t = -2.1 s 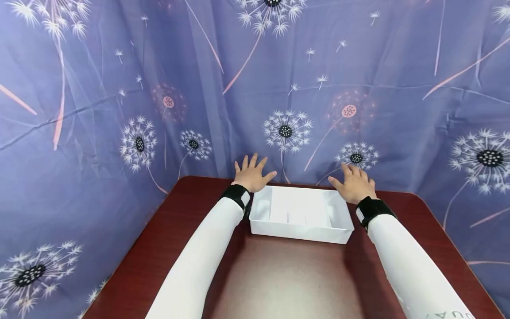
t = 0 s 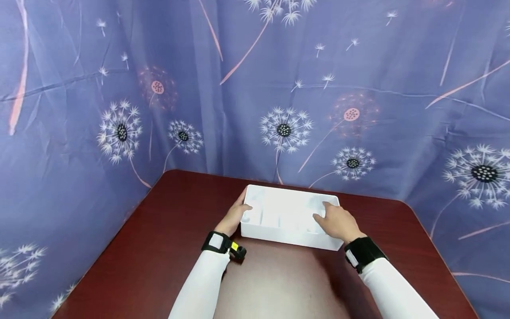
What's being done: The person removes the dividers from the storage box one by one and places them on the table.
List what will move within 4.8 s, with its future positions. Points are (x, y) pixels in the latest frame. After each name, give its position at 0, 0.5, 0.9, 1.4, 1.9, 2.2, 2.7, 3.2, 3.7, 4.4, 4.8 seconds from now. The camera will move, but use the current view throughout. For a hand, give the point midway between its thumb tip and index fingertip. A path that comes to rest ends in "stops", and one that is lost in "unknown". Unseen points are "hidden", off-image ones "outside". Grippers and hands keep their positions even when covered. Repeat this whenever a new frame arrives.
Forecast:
white plastic divider: (318, 214) (318, 214) (320, 212) (324, 207) (333, 200) (358, 198) (390, 213) (385, 228) (361, 230) (354, 231) (354, 232)
right hand: (322, 210) (323, 210) (325, 206) (329, 200) (338, 193) (365, 194) (400, 213) (396, 229) (372, 233) (370, 238) (368, 237)

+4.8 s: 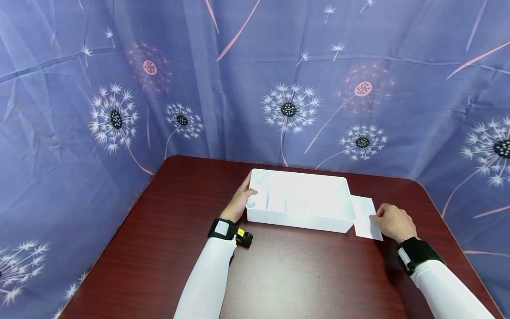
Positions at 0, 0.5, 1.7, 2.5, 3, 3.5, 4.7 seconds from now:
white plastic divider: (305, 198) (305, 198) (308, 198) (309, 192) (314, 182) (331, 177) (407, 211)
right hand: (378, 220) (370, 206) (311, 196) (314, 189) (319, 177) (338, 172) (416, 211)

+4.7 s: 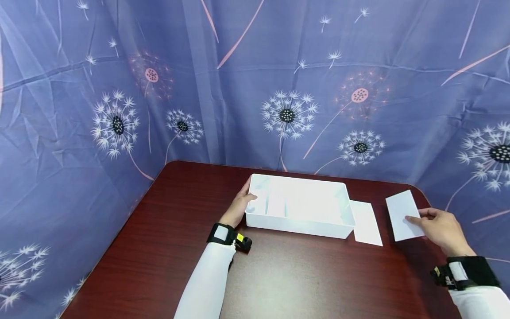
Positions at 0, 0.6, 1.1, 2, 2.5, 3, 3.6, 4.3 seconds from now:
white plastic divider: (405, 215) (394, 223) stops
right hand: (414, 215) (410, 226) (407, 230) (386, 213) (349, 201) (309, 200) (288, 202) (290, 201)

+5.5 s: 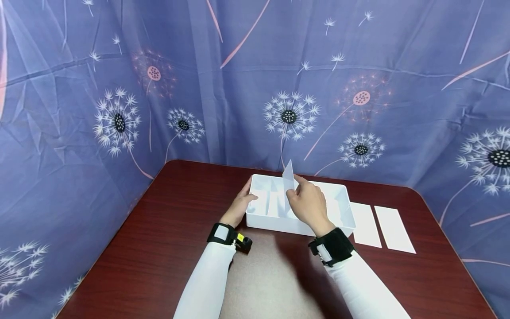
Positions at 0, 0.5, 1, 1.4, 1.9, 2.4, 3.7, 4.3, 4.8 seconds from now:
white plastic divider: (288, 186) (302, 193) (345, 216) (383, 254) (379, 278) (377, 280) (375, 276) stops
right hand: (295, 183) (313, 192) (359, 213) (393, 259) (396, 284) (392, 291) (383, 279) (335, 226) (287, 199)

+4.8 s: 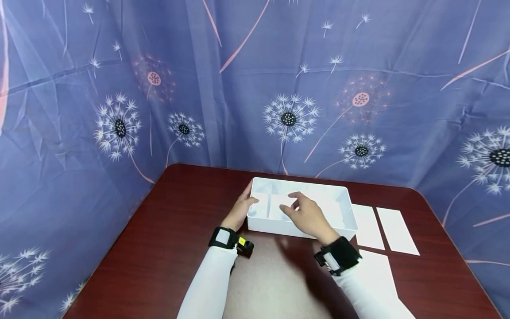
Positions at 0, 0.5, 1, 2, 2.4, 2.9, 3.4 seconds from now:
white plastic divider: (269, 203) (269, 201) (269, 201) (272, 189) (274, 182) (286, 189) (341, 202)
right hand: (287, 201) (272, 201) (272, 201) (273, 189) (276, 183) (292, 188) (351, 200)

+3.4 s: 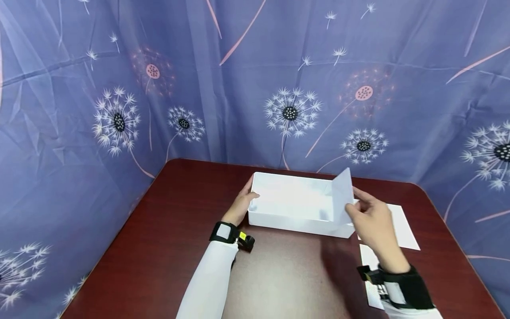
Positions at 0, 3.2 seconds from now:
white plastic divider: (343, 198) (420, 286)
right hand: (353, 196) (439, 297)

